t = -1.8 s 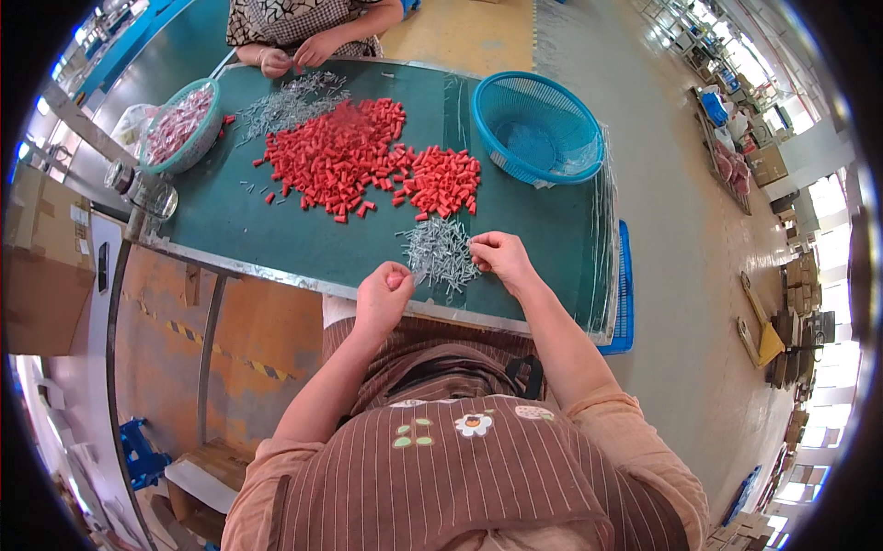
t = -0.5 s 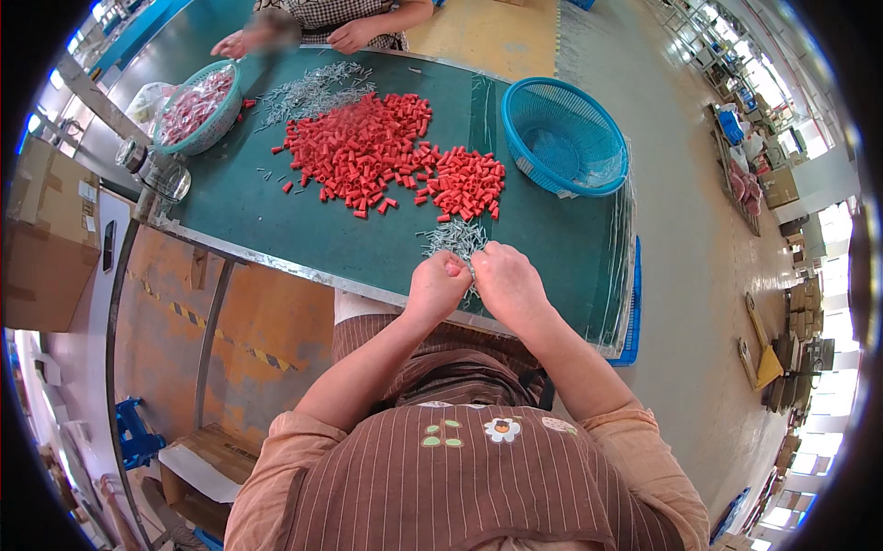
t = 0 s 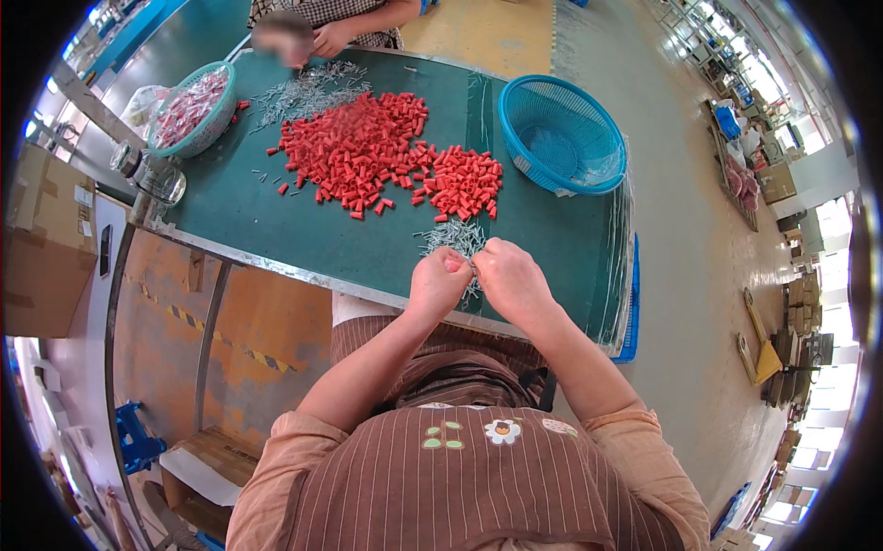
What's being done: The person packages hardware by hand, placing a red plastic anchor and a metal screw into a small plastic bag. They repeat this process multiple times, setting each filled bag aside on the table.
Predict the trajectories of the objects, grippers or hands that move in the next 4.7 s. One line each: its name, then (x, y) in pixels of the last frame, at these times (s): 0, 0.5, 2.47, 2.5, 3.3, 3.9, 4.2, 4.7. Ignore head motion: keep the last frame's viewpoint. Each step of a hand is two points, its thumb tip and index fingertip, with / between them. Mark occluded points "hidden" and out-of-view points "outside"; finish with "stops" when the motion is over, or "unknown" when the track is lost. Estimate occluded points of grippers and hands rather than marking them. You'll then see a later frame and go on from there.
small clear plastic bag: (472, 267) (475, 269) (469, 267) (469, 266) (473, 271) (480, 277) (484, 272) (491, 271)
red plastic anchor: hidden hidden hidden hidden (476, 265) (483, 269) (486, 271) (492, 275)
left hand: (466, 268)/(460, 268) (468, 268)/(466, 275) (465, 265)/(457, 266) (465, 264)/(457, 265) (473, 268)/(464, 267) (485, 271)/(481, 272) (486, 277)/(476, 277) (484, 279)/(479, 282)
right hand: (488, 272)/(487, 271) (489, 270)/(481, 260) (480, 268)/(480, 262) (480, 269)/(480, 263) (489, 271)/(487, 262) (494, 281)/(492, 273) (493, 275)/(491, 270) (507, 274)/(505, 262)

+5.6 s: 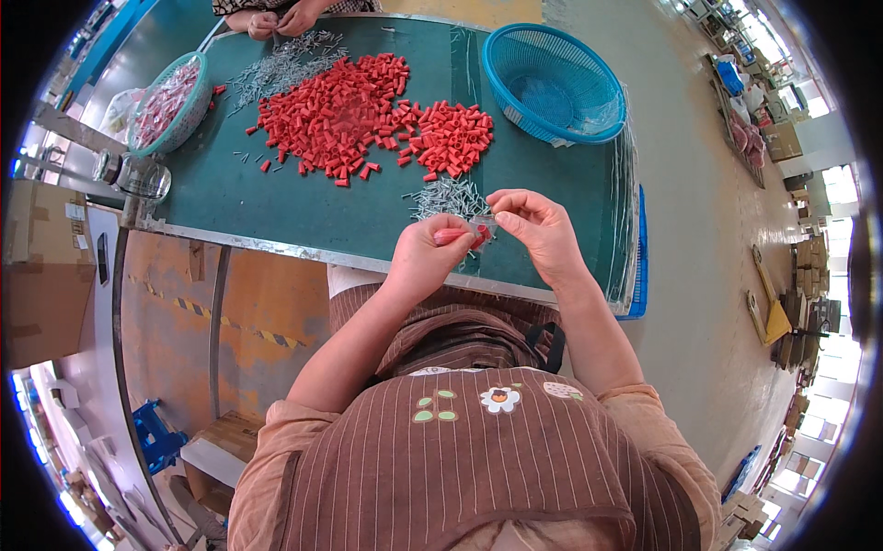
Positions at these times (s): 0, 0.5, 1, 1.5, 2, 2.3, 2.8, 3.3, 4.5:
left hand: (474, 238)/(468, 239) (479, 234)/(473, 237) (479, 229)/(473, 230) (475, 238)/(470, 232) (476, 233)/(472, 237) (479, 230)/(475, 235) (472, 228)/(472, 219) (477, 226)/(473, 226) (488, 237)/(497, 225)
right hand: (499, 220)/(496, 211) (497, 225)/(495, 210) (493, 234)/(494, 218) (482, 236)/(480, 233) (506, 222)/(502, 207) (500, 226)/(501, 207) (502, 222)/(501, 203) (502, 226)/(499, 206) (668, 227)/(671, 217)

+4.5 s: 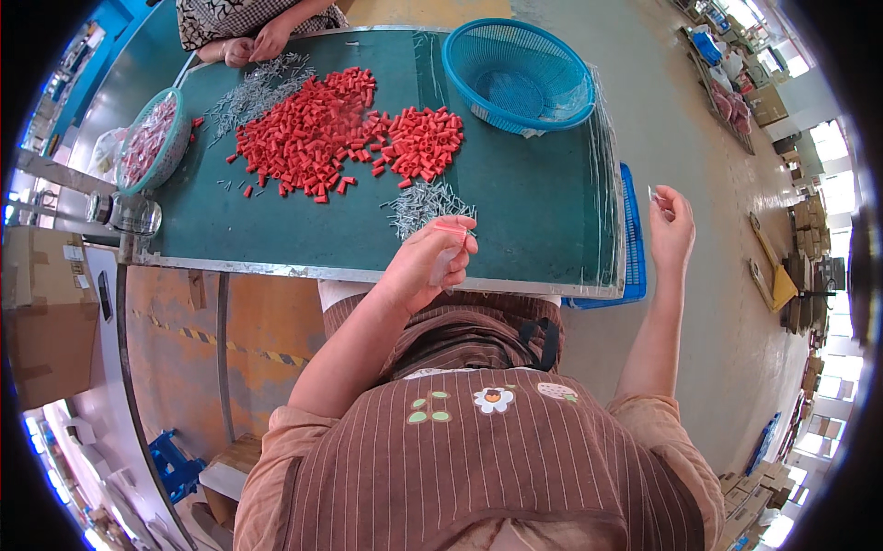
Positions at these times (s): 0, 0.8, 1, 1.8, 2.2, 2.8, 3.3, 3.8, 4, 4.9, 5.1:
small clear plastic bag: (444, 262) (448, 235) (450, 234) (455, 232) (456, 242) (457, 236) (460, 260) (456, 269) (449, 263) (437, 255) (440, 251)
left hand: (463, 236)/(471, 223) (438, 216)/(453, 220) (432, 215)/(450, 225) (450, 226)/(453, 230) (448, 230)/(447, 229) (450, 243)/(446, 247) (462, 262)/(447, 263) (451, 260)/(444, 266) (447, 261)/(446, 264) (430, 253)/(425, 255) (434, 248)/(426, 250)
right hand: (649, 202)/(652, 192) (456, 254)/(457, 233) (454, 243)/(460, 227) (466, 225)/(464, 227) (468, 235)/(465, 235) (468, 225)/(472, 219) (469, 254)/(469, 251) (468, 271)/(466, 267) (471, 258)/(466, 252) (490, 215)/(493, 212) (489, 214)/(491, 210)

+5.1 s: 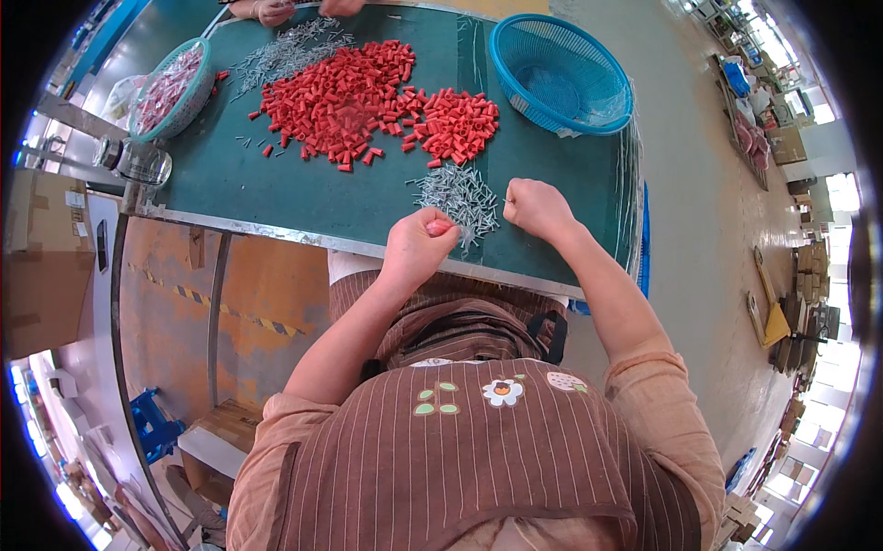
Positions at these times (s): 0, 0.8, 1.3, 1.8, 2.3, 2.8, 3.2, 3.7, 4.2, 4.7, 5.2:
small clear plastic bag: (462, 237) (480, 229) (482, 228) (488, 222) (462, 219) (458, 214) (455, 209) (452, 204) (472, 200) (473, 222) (485, 223)
red plastic anchor: hidden hidden hidden hidden hidden hidden hidden (458, 199) (479, 194) hidden hidden
metal screw: (506, 201) (483, 223) (485, 221) hidden hidden hidden hidden hidden hidden hidden hidden
left hand: (457, 233)/(448, 234) (480, 225)/(476, 226) (478, 223)/(473, 225) (481, 214)/(477, 218) (455, 212)/(450, 216) (436, 220)/(432, 222) (437, 211)/(433, 213) (448, 203)/(442, 204) (460, 200)/(451, 203) (473, 216)/(467, 220) (486, 223)/(481, 224)
right hand: (514, 208)/(516, 204) (493, 231)/(493, 223) (495, 228)/(493, 220) (497, 229)/(495, 217) (502, 186)/(500, 176) (462, 157)/(467, 145) (483, 148)/(481, 144) (467, 209)/(463, 201) (488, 205)/(485, 198) (489, 232)/(487, 223) (493, 231)/(492, 224)

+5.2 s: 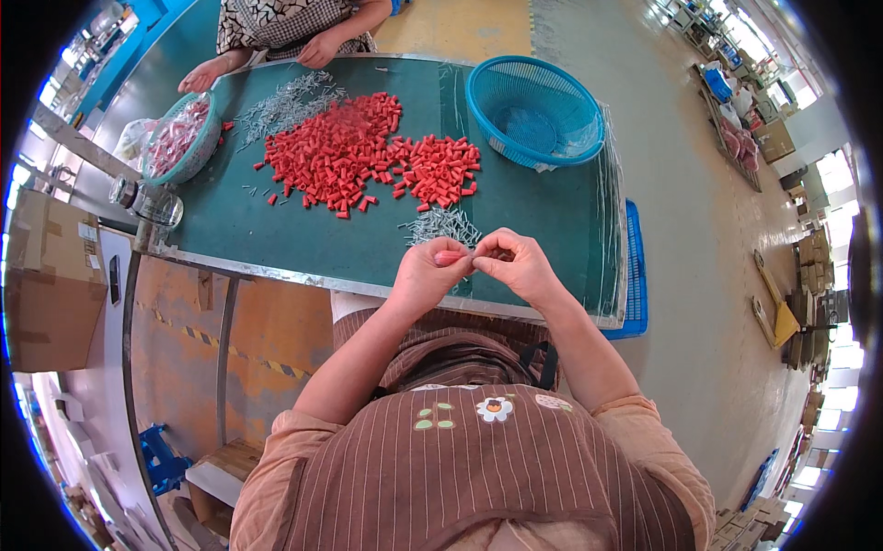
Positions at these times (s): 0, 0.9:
right hand: (478, 265)/(477, 260) (492, 256)/(490, 242)

